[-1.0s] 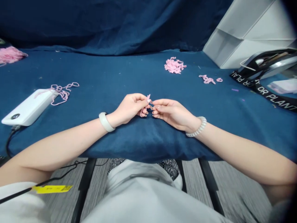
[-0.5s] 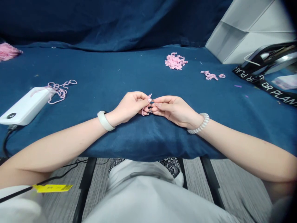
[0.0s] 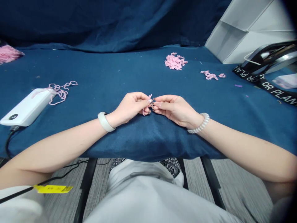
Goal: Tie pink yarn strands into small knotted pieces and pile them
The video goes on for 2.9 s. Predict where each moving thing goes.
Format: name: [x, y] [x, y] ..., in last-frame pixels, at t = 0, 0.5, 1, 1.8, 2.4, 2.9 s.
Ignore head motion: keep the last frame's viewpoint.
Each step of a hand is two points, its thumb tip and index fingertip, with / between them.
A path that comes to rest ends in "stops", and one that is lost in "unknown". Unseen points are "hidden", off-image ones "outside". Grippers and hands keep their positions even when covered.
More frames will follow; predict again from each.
pink yarn strand: [150, 99] [152, 100] [153, 103] [155, 109] stops
left hand: [153, 101]/[150, 103] [156, 101]/[151, 105] [158, 107]/[154, 109] [156, 101]/[151, 101] [161, 106]/[154, 108] [161, 107]/[156, 109]
right hand: [154, 105]/[155, 101] [156, 102]/[154, 100] [155, 103]/[152, 103] [167, 90]/[168, 94] [156, 101]/[155, 103] [154, 101]/[155, 104]

